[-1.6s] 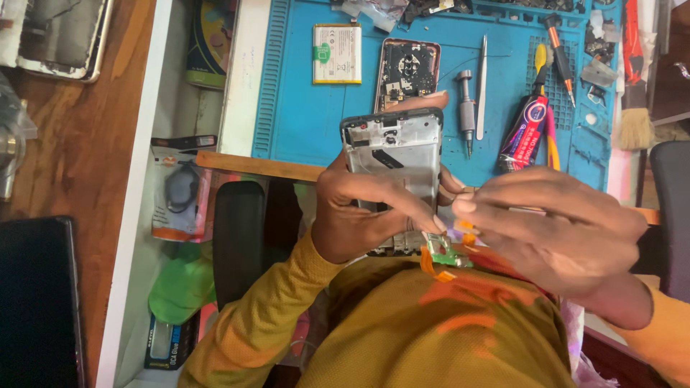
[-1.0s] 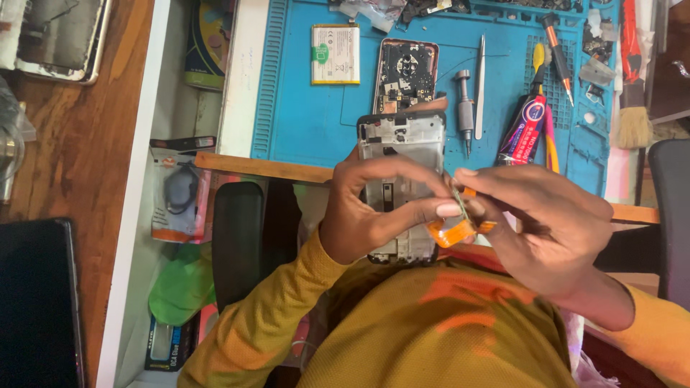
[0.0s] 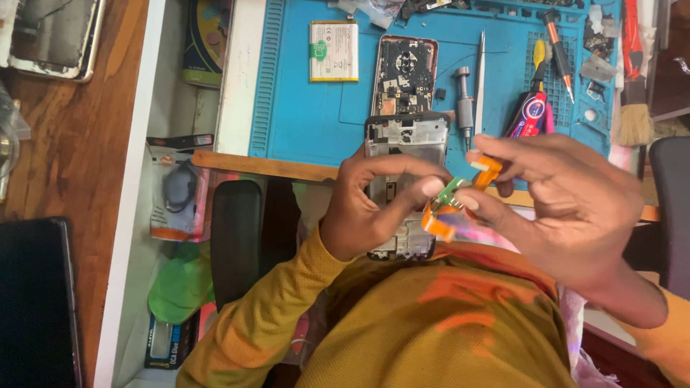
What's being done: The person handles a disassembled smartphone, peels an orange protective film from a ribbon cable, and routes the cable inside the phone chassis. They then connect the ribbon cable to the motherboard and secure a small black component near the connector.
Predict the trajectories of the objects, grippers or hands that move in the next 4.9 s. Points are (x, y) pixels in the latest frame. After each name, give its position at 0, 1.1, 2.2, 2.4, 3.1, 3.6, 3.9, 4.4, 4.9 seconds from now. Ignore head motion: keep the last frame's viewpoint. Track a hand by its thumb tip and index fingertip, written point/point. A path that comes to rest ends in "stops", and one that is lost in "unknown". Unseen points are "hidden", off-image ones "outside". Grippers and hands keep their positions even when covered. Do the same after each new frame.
small green circuit board with orange ribbon cables: (451, 196) (446, 185) (455, 179) (453, 177) (453, 179) (460, 185) (461, 184) (455, 176) (453, 178)
left hand: (437, 188)/(438, 185) (435, 188)/(427, 195) (443, 193)/(442, 192) (440, 189)/(442, 188) (442, 191)/(439, 194) (450, 202)/(449, 192) (450, 198)/(450, 189) (442, 188)/(441, 187) (441, 183)/(438, 186)
right hand: (468, 193)/(487, 137) (493, 192)/(483, 160) (475, 174)/(465, 153) (479, 178)/(469, 158) (475, 180)/(469, 165) (475, 185)/(472, 171) (474, 184)/(470, 172) (479, 176)/(466, 166) (485, 180)/(473, 166)

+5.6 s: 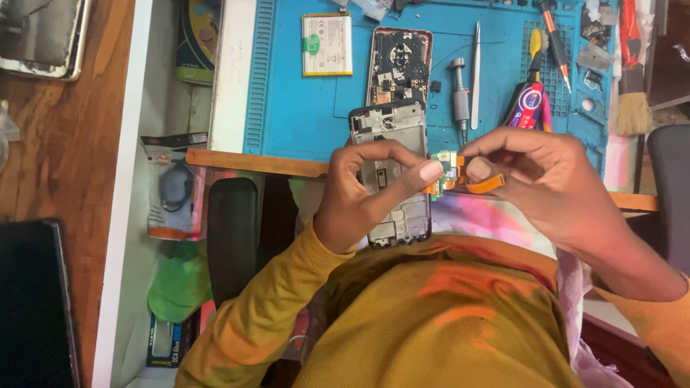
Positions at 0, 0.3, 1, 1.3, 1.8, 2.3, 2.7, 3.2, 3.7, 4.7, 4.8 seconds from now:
silver phone chassis with black rim: (394, 174) (391, 173) (389, 167) (390, 169) (385, 168) (369, 161) (392, 161) (382, 165) (401, 176) (432, 178) (437, 184)
small green circuit board with orange ribbon cables: (447, 171) (444, 172) (477, 154) (453, 170) (437, 168) (410, 137) (451, 162) (426, 138) (465, 177) (468, 185) (465, 190)
left hand: (430, 174)/(426, 180) (428, 173)/(418, 185) (439, 177)/(431, 174) (439, 177)/(426, 175) (426, 158)/(415, 162) (403, 144)/(386, 160) (438, 175)/(416, 175) (415, 147)/(405, 151) (443, 180)/(432, 170) (442, 201)/(442, 122) (444, 206)/(457, 129)
right hand: (473, 172)/(463, 161) (505, 149)/(496, 129) (488, 169)/(477, 148) (462, 194)/(452, 154) (464, 197)/(474, 145) (445, 222)/(462, 177) (476, 175)/(486, 116) (461, 194)/(458, 162) (476, 174)/(474, 149) (486, 186)/(503, 157) (481, 190)/(495, 157)

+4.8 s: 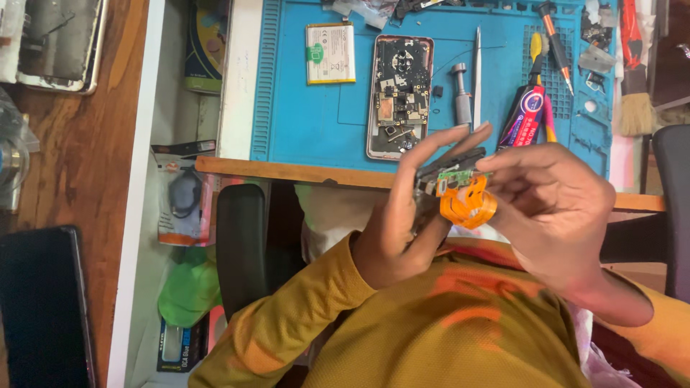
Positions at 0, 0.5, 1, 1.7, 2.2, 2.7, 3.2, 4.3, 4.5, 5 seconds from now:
silver phone chassis with black rim: (437, 189) (439, 189) (447, 188) (454, 202) (440, 196) (437, 138) (435, 130) (423, 118) (409, 128) (406, 162)
small green circuit board with orange ribbon cables: (465, 194) (462, 194) (466, 196) (476, 208) (459, 181) (442, 78) (439, 72) (421, 53) (405, 64) (396, 99)
left hand: (444, 210)/(454, 135) (439, 219)/(461, 135) (441, 214)/(463, 134) (454, 240)/(474, 156) (441, 187)/(461, 145) (422, 78)/(448, 51) (421, 70)/(440, 47) (408, 61)/(421, 43) (398, 62)/(411, 46) (385, 99)/(400, 80)
right hand: (480, 194)/(493, 161) (470, 198)/(489, 154) (478, 194)/(501, 135) (483, 205)/(498, 141) (466, 182)/(486, 126) (458, 81)/(458, 36) (467, 73)/(463, 54) (508, 152)/(509, 126) (521, 150)/(522, 121) (538, 160)/(541, 124)

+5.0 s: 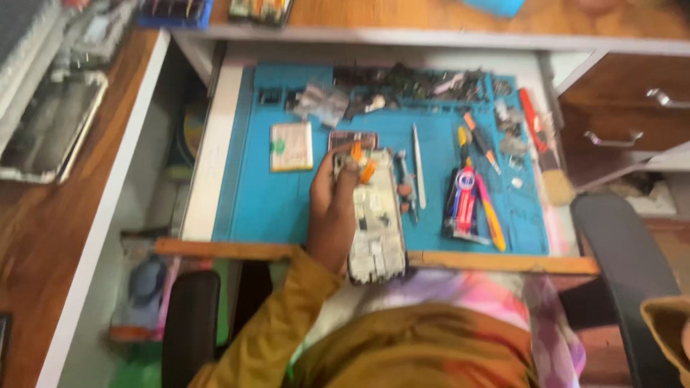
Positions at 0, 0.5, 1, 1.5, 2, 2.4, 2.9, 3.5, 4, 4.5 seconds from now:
silver phone chassis with black rim: (373, 214) (384, 193) (385, 195) (386, 197) (384, 195) (398, 188) (397, 190) (388, 182) (384, 187) (383, 188)
small green circuit board with orange ribbon cables: (360, 163) (369, 140) (378, 139) (386, 143) (376, 139) (398, 143) (403, 144) (378, 149) (380, 151) (382, 153)
left hand: (350, 163)/(363, 148) (367, 138)/(383, 123) (368, 138)/(384, 123) (376, 141)/(392, 133) (366, 136)/(382, 129) (389, 142)/(391, 97) (391, 142)/(401, 107) (375, 133)/(382, 99) (376, 137)/(384, 103) (376, 152)/(382, 104)
right hand: (460, 201)/(459, 173) (477, 88)/(465, 66) (404, 141)/(392, 147) (403, 138)/(389, 150) (408, 137)/(404, 99) (417, 135)/(401, 138) (419, 135)/(400, 125) (386, 203)/(403, 93) (409, 190)/(403, 169) (423, 156)/(413, 162)

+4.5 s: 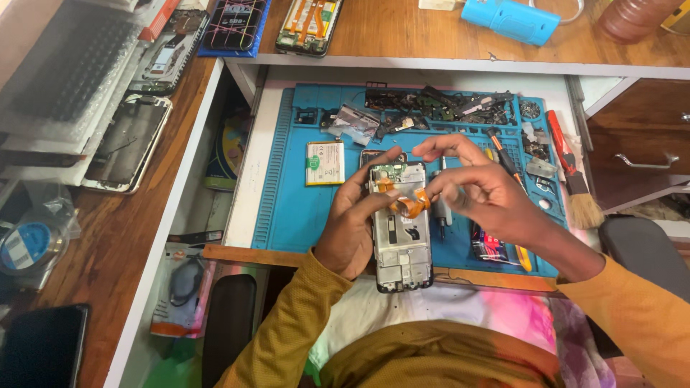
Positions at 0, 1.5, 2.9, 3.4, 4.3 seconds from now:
silver phone chassis with black rim: (401, 226) (409, 240) (410, 236) (406, 233) (392, 213)
small green circuit board with orange ribbon cables: (400, 194) (421, 198) (412, 197) (405, 199) (386, 184)
left hand: (394, 194)/(399, 153) (406, 193)/(421, 166) (405, 207)/(408, 170) (403, 202)/(402, 162) (382, 182)/(378, 154)
right hand: (437, 198)/(428, 203) (426, 190)/(414, 180) (420, 192)/(404, 177) (419, 216)/(400, 172) (411, 217)/(412, 154)

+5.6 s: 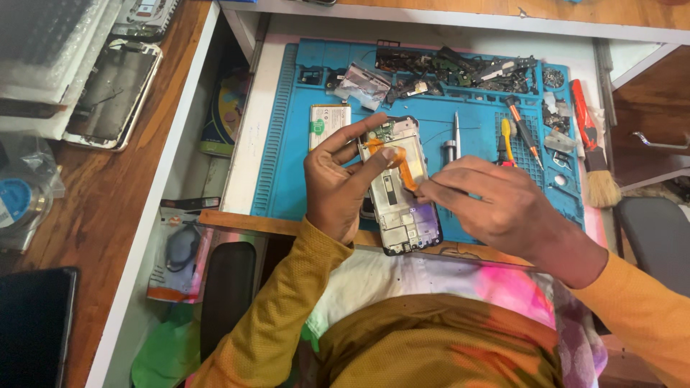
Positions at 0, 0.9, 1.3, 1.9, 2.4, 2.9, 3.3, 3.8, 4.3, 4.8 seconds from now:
silver phone chassis with black rim: (400, 185) (399, 188) (399, 184) (394, 184) (390, 186) (391, 187) (391, 188) (394, 188) (394, 189) (386, 187)
left hand: (391, 155)/(380, 121) (395, 159)/(382, 119) (395, 161)/(381, 118) (380, 149)/(379, 119) (375, 149)/(378, 118) (374, 155)/(379, 122) (375, 152)/(378, 121) (380, 153)/(384, 122) (391, 162)/(380, 125) (386, 161)/(376, 122)
right hand: (438, 197)/(422, 182) (438, 200)/(418, 186) (439, 199)/(418, 187) (431, 200)/(417, 189) (429, 202)/(416, 190) (422, 204)/(415, 193) (424, 205)/(413, 194) (422, 197)/(417, 195) (418, 195)/(413, 190) (416, 202)/(408, 190)

